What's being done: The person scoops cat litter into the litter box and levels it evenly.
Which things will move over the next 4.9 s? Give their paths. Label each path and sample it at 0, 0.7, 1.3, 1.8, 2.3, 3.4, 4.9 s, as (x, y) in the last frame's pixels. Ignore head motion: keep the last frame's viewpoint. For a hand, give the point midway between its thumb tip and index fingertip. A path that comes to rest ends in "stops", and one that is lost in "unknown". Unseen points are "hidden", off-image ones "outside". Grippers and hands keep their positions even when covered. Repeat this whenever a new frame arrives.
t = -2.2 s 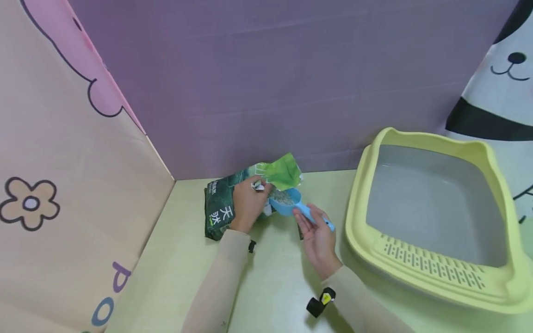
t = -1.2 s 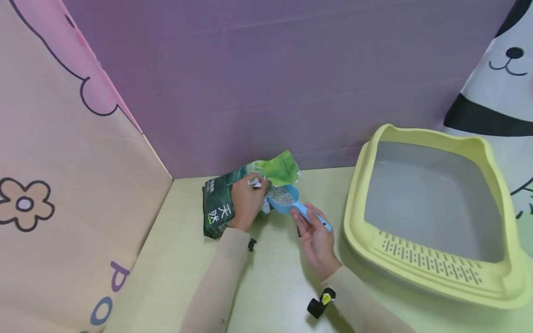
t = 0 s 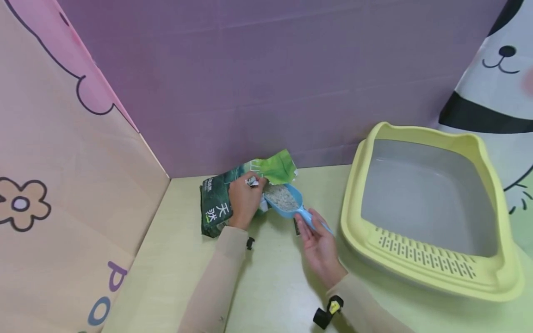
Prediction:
blue plastic scoop: (294, 205) (298, 212) (300, 213) (305, 207) (325, 185) (397, 141) (436, 161)
right hand: (314, 213) (320, 219) (322, 220) (330, 216) (354, 193) (428, 144) (474, 159)

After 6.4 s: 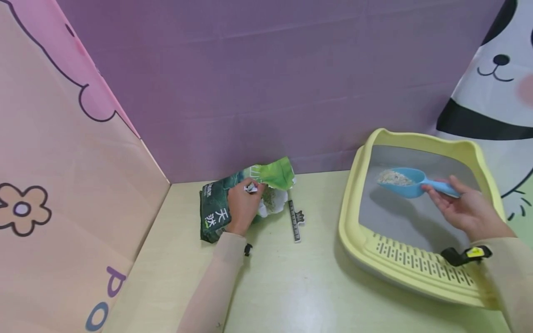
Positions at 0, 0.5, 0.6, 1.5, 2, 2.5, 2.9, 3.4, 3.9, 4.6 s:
blue plastic scoop: (415, 183) (411, 192) (412, 192) (410, 197) (412, 198) (413, 198) (414, 197) (421, 195) (428, 195) (438, 193)
right hand: (442, 176) (434, 181) (433, 182) (430, 184) (430, 183) (434, 184) (433, 184) (445, 180) (452, 180) (456, 177)

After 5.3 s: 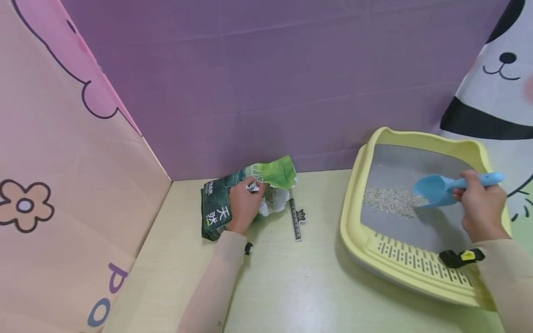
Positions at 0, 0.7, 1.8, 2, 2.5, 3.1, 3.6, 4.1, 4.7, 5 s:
blue plastic scoop: (449, 188) (452, 185) (403, 176) (392, 174) (324, 198) (292, 205) (292, 202) (289, 203) stops

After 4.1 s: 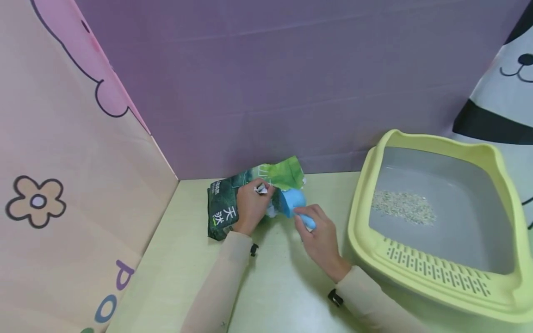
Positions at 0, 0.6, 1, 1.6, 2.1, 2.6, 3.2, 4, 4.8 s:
right hand: (296, 214) (294, 210) (294, 209) (295, 206) (297, 204) (301, 203) (301, 202) (300, 201) (296, 202)

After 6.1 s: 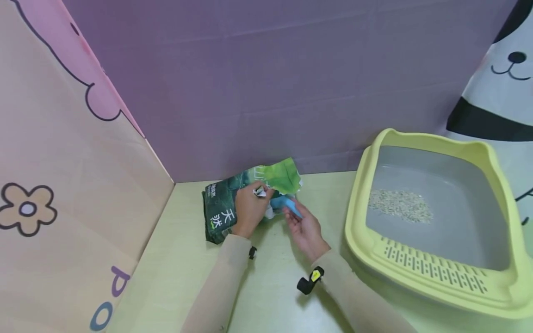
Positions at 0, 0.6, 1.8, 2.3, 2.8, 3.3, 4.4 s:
blue plastic scoop: (286, 203) (285, 203) (287, 201) (287, 201) (289, 201) (291, 206) (295, 216)
right hand: (295, 200) (295, 200) (295, 200) (297, 199) (301, 203) (305, 214) (311, 229)

